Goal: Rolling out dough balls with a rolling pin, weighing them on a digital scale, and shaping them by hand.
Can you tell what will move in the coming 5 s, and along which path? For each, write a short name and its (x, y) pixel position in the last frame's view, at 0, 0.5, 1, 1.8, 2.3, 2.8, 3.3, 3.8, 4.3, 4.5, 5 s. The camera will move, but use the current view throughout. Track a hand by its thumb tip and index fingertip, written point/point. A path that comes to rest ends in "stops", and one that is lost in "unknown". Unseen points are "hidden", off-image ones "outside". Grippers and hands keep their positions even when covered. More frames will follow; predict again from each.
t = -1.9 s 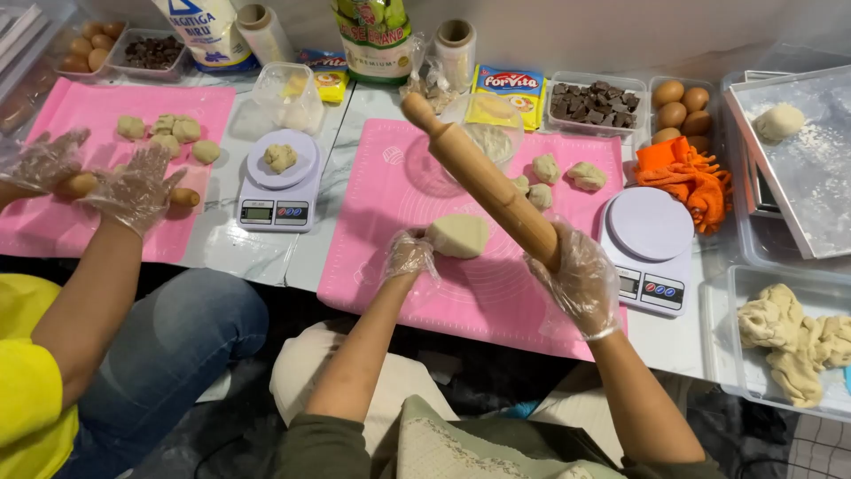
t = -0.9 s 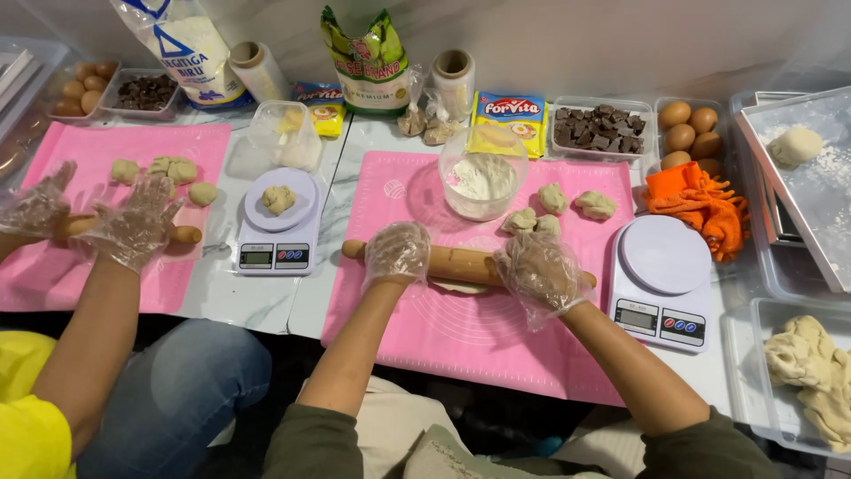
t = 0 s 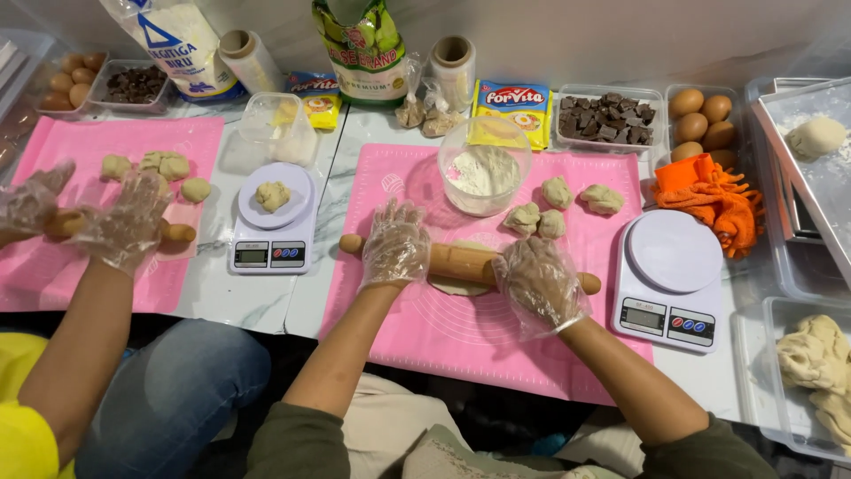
wooden rolling pin: (468, 263) (469, 248) (462, 273) (463, 277) (458, 291) (460, 289) (481, 221) (500, 230) (485, 243) (472, 258) (482, 261)
flattened piece of dough: (463, 267) (463, 267) (463, 267) (463, 267) (463, 267) (463, 267) (467, 276) (469, 294) stops
left hand: (425, 226)/(421, 210) (430, 204)/(424, 194) (421, 250)/(410, 227) (419, 257)/(410, 227) (416, 270)/(410, 233) (418, 272)/(411, 233) (462, 260)/(445, 225) (460, 274)/(456, 261) (435, 267)/(429, 261) (407, 271)/(399, 256) (469, 237)/(431, 209)
right hand: (486, 269)/(508, 247) (492, 232)/(513, 215) (482, 289)/(505, 262) (486, 301)/(501, 276) (482, 311)/(495, 295) (485, 318)/(494, 286) (513, 290)/(527, 251) (534, 305)/(556, 266) (526, 310)/(542, 273) (517, 312)/(525, 273) (478, 312)/(480, 277)

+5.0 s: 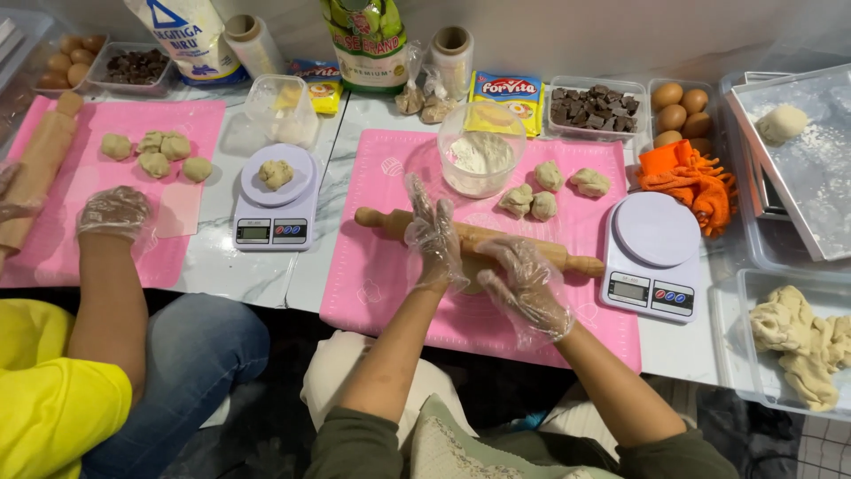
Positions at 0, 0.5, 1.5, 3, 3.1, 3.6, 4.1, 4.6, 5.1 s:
wooden rolling pin: (479, 242) (479, 242) (479, 242) (479, 242) (479, 242) (479, 242) (479, 242) (476, 229) (472, 263)
left hand: (470, 210)/(434, 184) (487, 196)/(424, 153) (495, 207)/(459, 168) (489, 212)/(453, 176) (484, 210)/(448, 173) (466, 195)/(420, 170) (466, 194)/(419, 166) (446, 187)/(426, 167) (436, 262)/(418, 236)
right hand: (478, 281)/(480, 249) (464, 276)/(463, 277) (508, 191)/(511, 186) (481, 230)/(487, 228) (478, 227)/(481, 224) (464, 224)/(461, 220) (459, 218)/(461, 223) (480, 227)/(478, 225) (491, 287)/(505, 251)

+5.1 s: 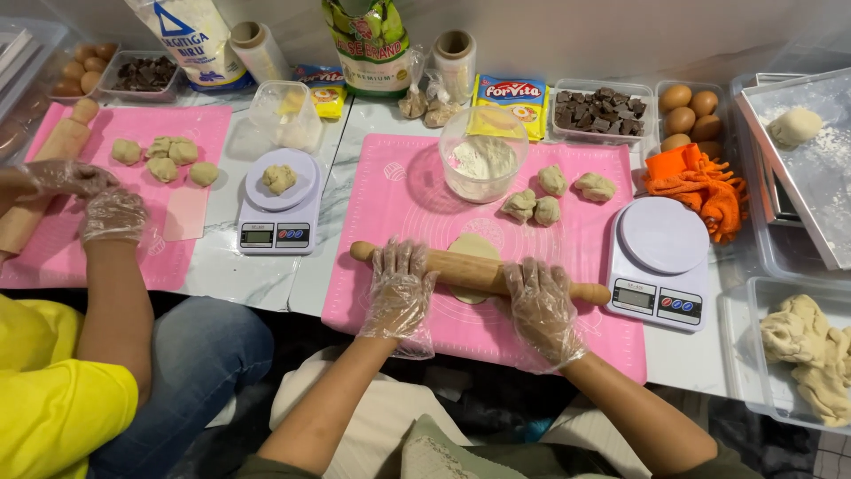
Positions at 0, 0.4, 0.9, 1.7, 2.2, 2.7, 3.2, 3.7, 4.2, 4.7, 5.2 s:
wooden rolling pin: (476, 273) (483, 242) (483, 232) (476, 277) (485, 227) (478, 260) (473, 284) (537, 202) (565, 211) (494, 243) (475, 260)
left hand: (440, 271)/(423, 244) (443, 222)/(432, 228) (437, 212)/(434, 209) (438, 283)/(419, 246) (440, 189)/(426, 168) (428, 254)/(415, 222) (425, 285)/(399, 252) (471, 231)/(465, 223) (472, 247)/(467, 240) (405, 251)/(401, 247) (432, 233)/(422, 237)
right hand: (496, 296)/(510, 260) (493, 250)/(521, 246) (495, 228)/(512, 225) (499, 287)/(502, 266) (506, 210)/(520, 210) (492, 272)/(497, 246) (501, 302)/(503, 267) (550, 267)/(576, 238) (562, 279)/(590, 255) (520, 273)/(526, 237) (503, 282)/(502, 246)

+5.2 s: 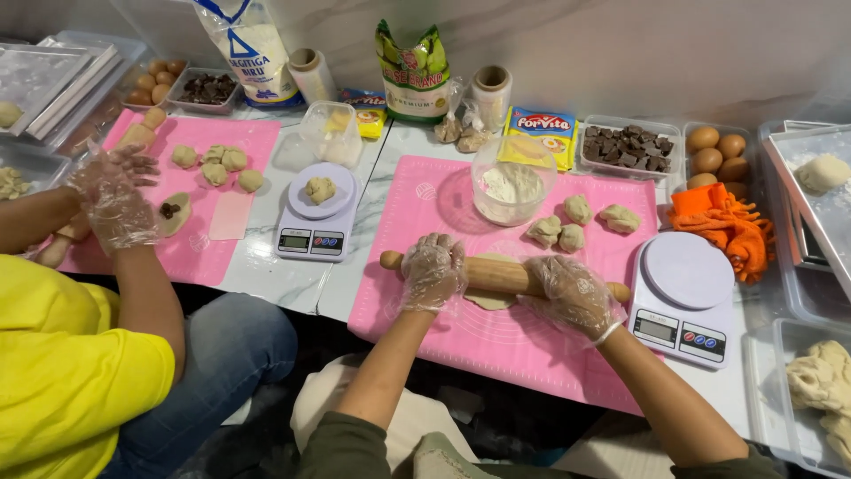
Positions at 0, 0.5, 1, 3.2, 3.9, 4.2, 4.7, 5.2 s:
wooden rolling pin: (500, 277) (504, 255) (495, 279) (502, 264) (491, 318) (500, 290) (511, 256) (501, 287)
left hand: (459, 250)/(449, 253) (449, 212)/(458, 212) (454, 252)/(450, 233) (468, 223)/(456, 208) (449, 314)/(434, 278) (465, 267)/(451, 239) (471, 208)/(459, 186) (457, 259)/(449, 234)
right hand: (524, 302)/(526, 267) (544, 232)/(550, 217) (516, 287)/(532, 267) (528, 242)/(541, 234) (515, 339)/(522, 319) (527, 294)/(541, 287) (551, 221)/(564, 210) (527, 288)/(531, 267)

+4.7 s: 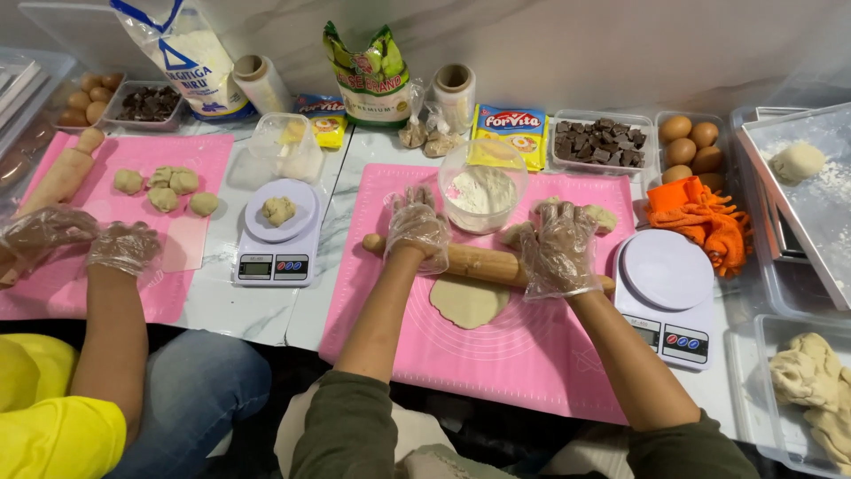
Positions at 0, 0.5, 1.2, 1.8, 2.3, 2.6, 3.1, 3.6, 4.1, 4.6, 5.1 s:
wooden rolling pin: (485, 265) (477, 300) (476, 323) (486, 269) (478, 298) (473, 324) (473, 339) (444, 252) (371, 242) (379, 247) (382, 250)
left hand: (440, 218)/(426, 193) (428, 275)/(418, 247) (438, 320)/(415, 286) (447, 234)/(427, 204) (433, 264)/(417, 234) (425, 306)/(406, 273) (450, 353)/(459, 307) (434, 308)/(414, 264) (386, 255)/(358, 252) (392, 256)/(361, 248) (396, 260)/(364, 246)
right hand: (524, 226)/(537, 213) (503, 299)/(507, 275) (504, 347)/(509, 316) (520, 261)/(527, 242) (498, 312)/(510, 280) (484, 365)/(501, 320) (489, 401)/(501, 360) (634, 362)/(641, 338) (672, 164)/(679, 150) (615, 141)/(615, 138) (616, 143)/(605, 145)

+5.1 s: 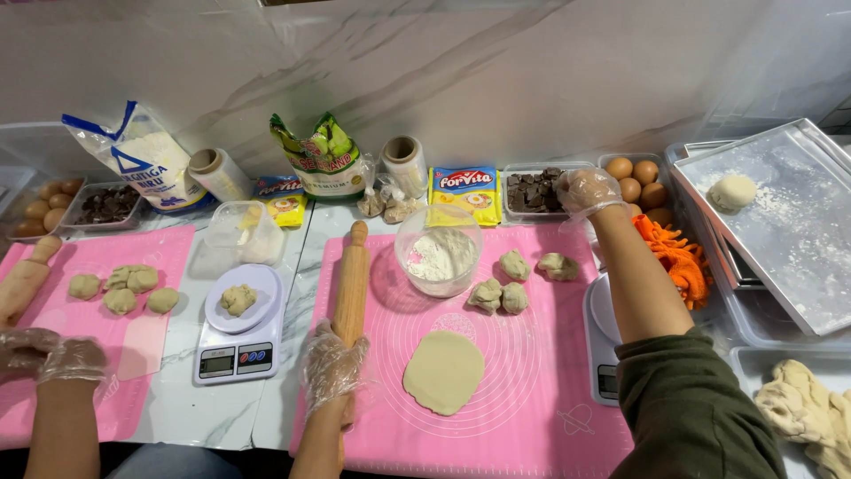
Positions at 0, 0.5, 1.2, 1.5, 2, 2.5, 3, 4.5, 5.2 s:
flattened piece of dough: (444, 373) (444, 373) (444, 373) (444, 373) (449, 366) (448, 372) (457, 379) (476, 378) (474, 384)
dark chocolate chunk: hidden hidden (516, 292) (456, 359) (449, 360) (448, 365) (454, 367) hidden (474, 386)
left hand: (363, 337)/(330, 325) (351, 333)/(318, 326) (359, 334)/(325, 324) (403, 370)/(396, 366) (412, 379)/(410, 374) (423, 378)/(424, 366) (436, 376)/(438, 368) (469, 372)/(475, 369) (462, 397)/(463, 387)
right hand: (566, 192)/(557, 194) (560, 191)/(556, 189) (515, 297)/(518, 289) (450, 363)/(451, 358) (472, 344)/(471, 330) (465, 346)/(460, 337) (463, 355)/(459, 349) (486, 379)/(481, 364) (475, 380)/(472, 358)

